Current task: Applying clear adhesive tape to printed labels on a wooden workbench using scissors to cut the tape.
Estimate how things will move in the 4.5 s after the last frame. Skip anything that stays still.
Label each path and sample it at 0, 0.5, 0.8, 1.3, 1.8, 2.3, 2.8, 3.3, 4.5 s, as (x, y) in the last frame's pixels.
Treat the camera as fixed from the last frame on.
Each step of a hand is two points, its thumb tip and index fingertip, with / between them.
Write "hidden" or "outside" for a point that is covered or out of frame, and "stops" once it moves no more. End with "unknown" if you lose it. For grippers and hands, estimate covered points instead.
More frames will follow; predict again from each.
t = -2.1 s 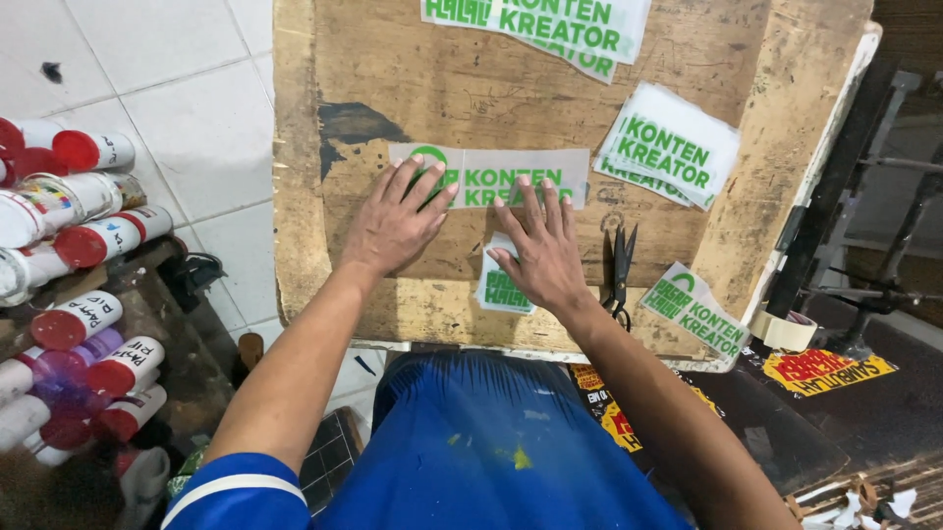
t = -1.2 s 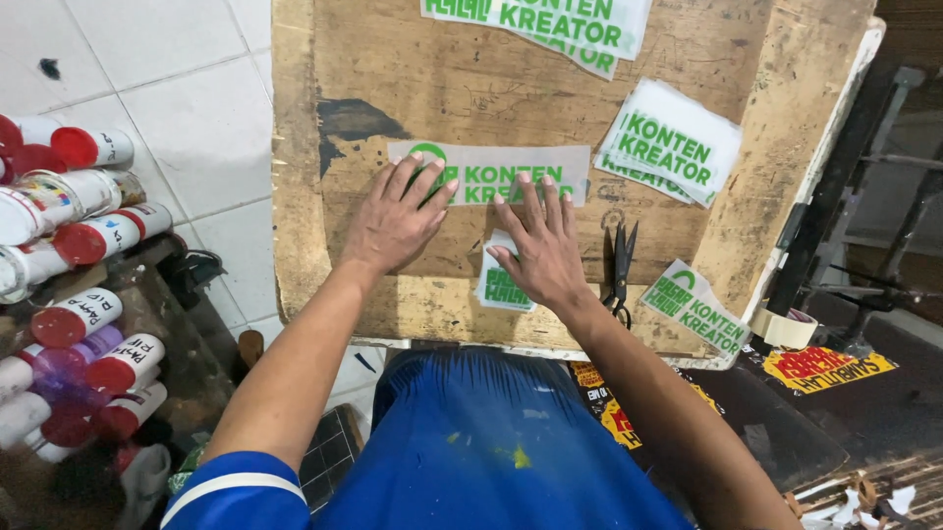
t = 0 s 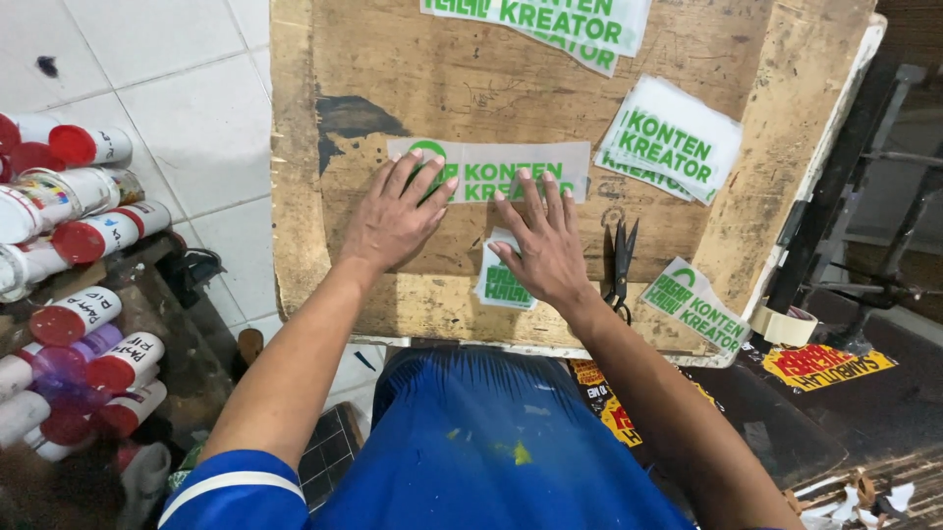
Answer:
black scissors: (619, 271) (619, 271) (619, 271) (619, 271) (619, 271) (619, 271) (619, 271) (629, 290) (821, 432)
masking tape roll: (790, 325) (790, 325) (790, 325) (790, 325) (790, 325) (790, 325) (790, 325) (790, 325) (830, 343)
left hand: (446, 204)/(454, 181) (446, 204)/(455, 180) (446, 204)/(454, 182) (447, 205)/(454, 182) (445, 205)/(453, 182) (446, 204)/(452, 182) (443, 201)/(451, 181) (465, 241)/(460, 211) (786, 339)/(776, 332)

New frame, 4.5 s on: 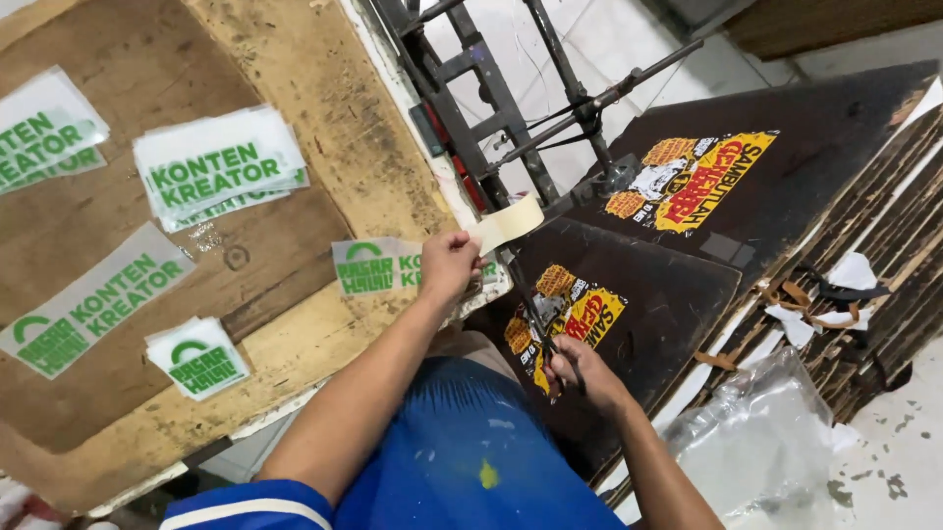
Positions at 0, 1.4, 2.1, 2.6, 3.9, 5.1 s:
black scissors: (536, 321) (514, 308) (482, 301) (479, 301) (321, 314) (208, 362)
small piece of masking tape: hidden hidden hidden (445, 256) (217, 371) (14, 342)
left hand: (479, 244)/(476, 241) (453, 257)/(449, 257) (449, 256)/(448, 256) (450, 256)/(446, 257) (213, 384)/(217, 373) outside
right hand: (544, 360)/(545, 365) (521, 344)/(523, 349) (486, 325)/(491, 337) (481, 320)/(486, 340) (325, 361)/(336, 330) (5, 335)/(15, 322)

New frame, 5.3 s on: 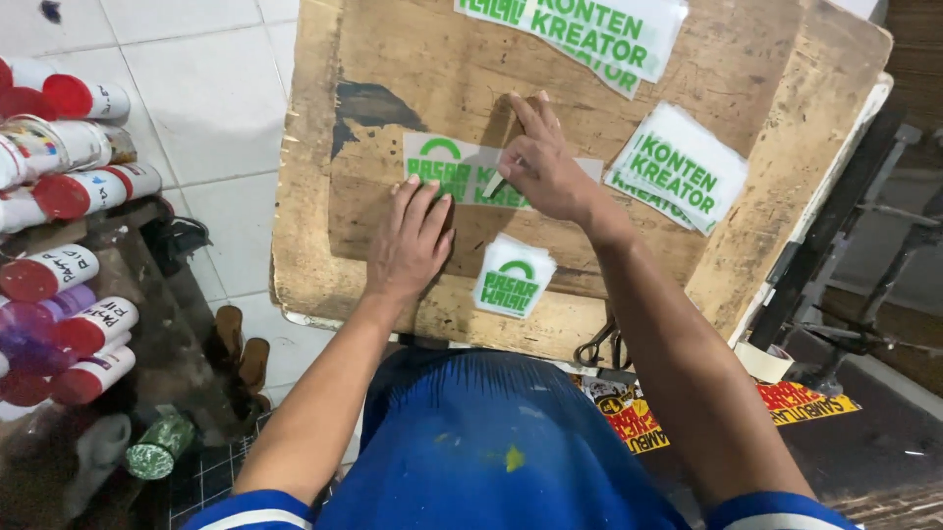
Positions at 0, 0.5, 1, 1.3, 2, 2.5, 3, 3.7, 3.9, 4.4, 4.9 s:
black scissors: (607, 328) (607, 328) (607, 328) (607, 328) (607, 328) (607, 328) (607, 328) (607, 328) (607, 328) (617, 306) (622, 312)
small piece of masking tape: (494, 183) (477, 183) (474, 183) (474, 185) (475, 171) (475, 174) (472, 184) (532, 3) stops
green Pasar Halal logo label: (438, 166) (438, 166) (439, 164) (439, 164) (438, 163) (440, 163) (436, 175) outside outside stops
green Konten Kreator label: (530, 177) (530, 177) (530, 177) (532, 176) (541, 184) (532, 183) (537, 187) (596, 20) (597, 20) (605, 25) (605, 25)
left hand: (448, 229)/(447, 197) (453, 225)/(455, 200) (458, 225)/(458, 197) (460, 228)/(463, 195) (460, 224)/(468, 189) (465, 227)/(473, 189) (419, 190)/(396, 147) (419, 189)/(383, 147) (421, 186)/(387, 146) (500, 287)/(504, 258) (515, 281)/(506, 274)
right hand: (500, 168)/(509, 180) (483, 166)/(499, 177) (479, 161)/(495, 178) (478, 160)/(492, 176) (469, 171)/(484, 166) (512, 203)/(530, 140) (538, 205)/(560, 161) (602, 45)/outside (604, 40)/outside (607, 310)/(621, 289) (725, 184)/(768, 154)

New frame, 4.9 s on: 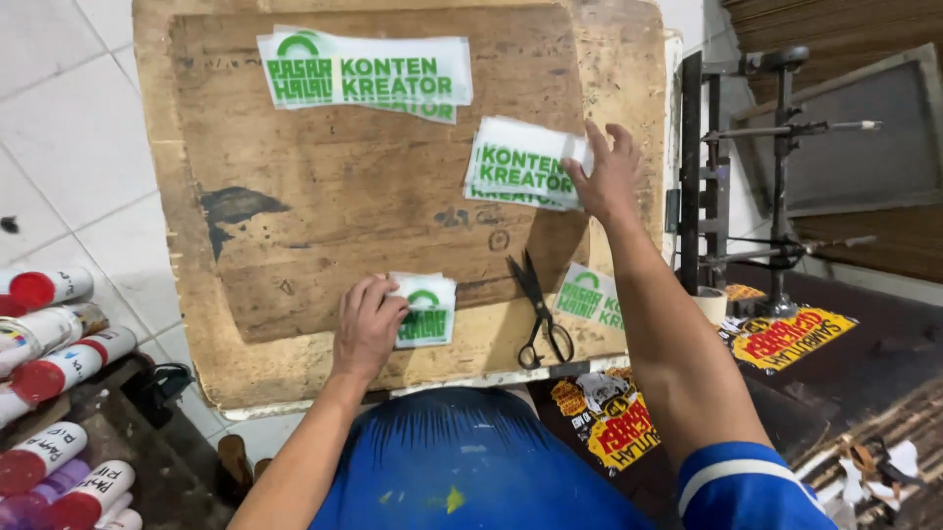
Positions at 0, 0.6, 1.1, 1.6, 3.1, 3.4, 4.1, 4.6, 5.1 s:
green Pasar Halal logo label: (423, 311) (414, 284) (330, 243) (322, 240) stops
green Konten Kreator label: (528, 162) (525, 162) (444, 214) (401, 228) stops
left hand: (409, 309)/(401, 306) (391, 283)/(392, 276) (306, 227)/(308, 215) (341, 296)/(330, 256) (342, 296)/(335, 256) (344, 296)/(335, 257) (343, 297)/(336, 257) (343, 296)/(335, 256) (348, 288)/(332, 257)
right hand: (566, 163)/(587, 126) (551, 172)/(557, 145) (477, 226)/(476, 202) (391, 290)/(386, 247) (388, 289)/(382, 244) (387, 289)/(381, 244) (386, 288)/(381, 244) (386, 288)/(381, 243) (379, 276)/(382, 243)

